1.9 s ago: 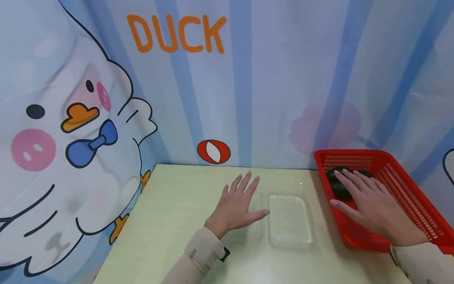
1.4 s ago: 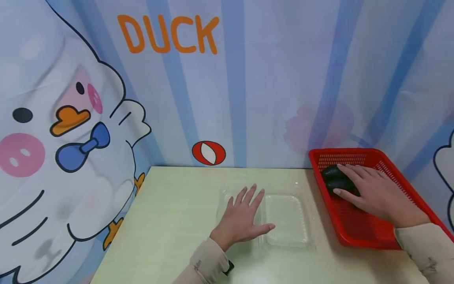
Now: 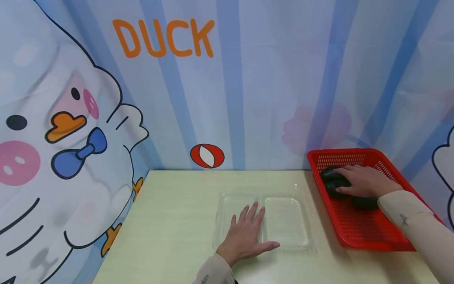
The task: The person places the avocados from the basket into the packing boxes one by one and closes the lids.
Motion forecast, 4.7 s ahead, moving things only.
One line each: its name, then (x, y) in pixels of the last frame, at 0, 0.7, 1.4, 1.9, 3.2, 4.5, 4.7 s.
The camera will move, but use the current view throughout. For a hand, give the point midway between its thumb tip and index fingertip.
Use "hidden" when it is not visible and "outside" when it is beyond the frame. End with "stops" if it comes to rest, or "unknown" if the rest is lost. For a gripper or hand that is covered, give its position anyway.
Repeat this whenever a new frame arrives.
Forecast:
right hand: (325, 179) (322, 183) (321, 186) (319, 189) (313, 188) stops

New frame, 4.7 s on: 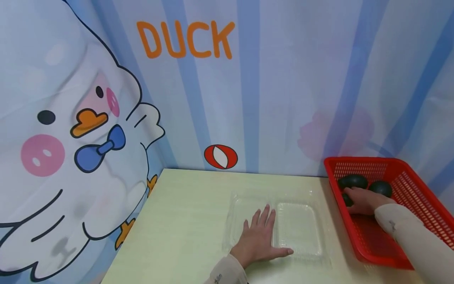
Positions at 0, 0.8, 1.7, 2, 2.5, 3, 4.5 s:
dark green avocado: (350, 198) (352, 197) (360, 190) (360, 189) (352, 187) (336, 190) (302, 225)
right hand: (331, 196) (333, 196) (340, 192) (340, 189) (334, 185) (321, 190) (294, 222)

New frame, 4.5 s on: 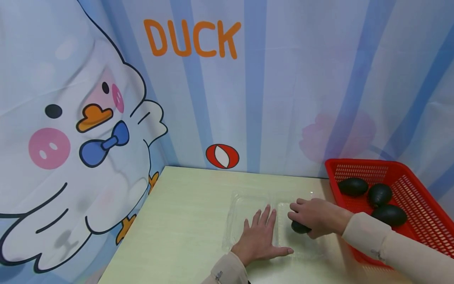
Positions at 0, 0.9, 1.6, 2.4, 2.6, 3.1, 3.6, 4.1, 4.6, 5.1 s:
dark green avocado: (302, 225) (303, 239) (305, 244) (306, 245) (307, 244) (309, 243) (309, 241) (301, 236) stops
right hand: (295, 222) (298, 234) (299, 238) (301, 240) (303, 241) (304, 239) (305, 235) (302, 226) (306, 215) (320, 201)

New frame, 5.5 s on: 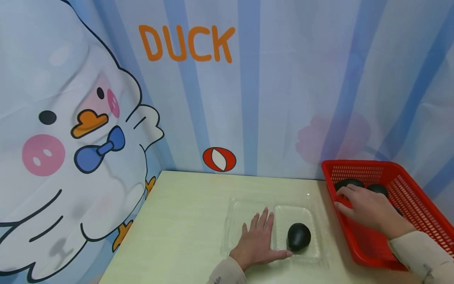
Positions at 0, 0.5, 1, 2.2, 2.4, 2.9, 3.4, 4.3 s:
right hand: (327, 197) (340, 192) (351, 195) (361, 211) (362, 213) stops

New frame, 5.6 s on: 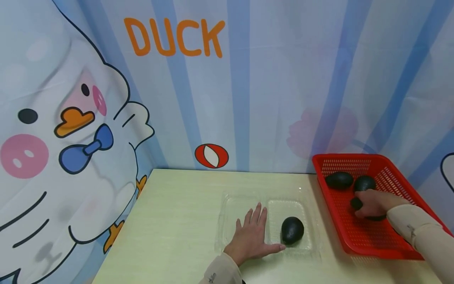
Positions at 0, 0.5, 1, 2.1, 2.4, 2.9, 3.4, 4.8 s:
dark green avocado: (366, 207) (360, 203) (351, 196) (322, 188) (309, 193) (293, 201) (282, 210) (279, 226)
right hand: (344, 201) (338, 197) (331, 193) (310, 187) (299, 191) (284, 198) (275, 207) (272, 225)

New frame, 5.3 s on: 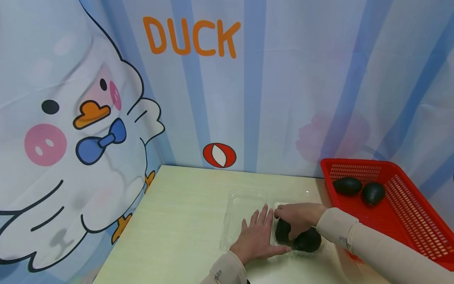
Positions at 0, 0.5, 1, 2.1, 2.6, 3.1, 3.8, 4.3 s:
right hand: (278, 222) (277, 222) (281, 221) (295, 198) (307, 188) (319, 182) (334, 179) (342, 182)

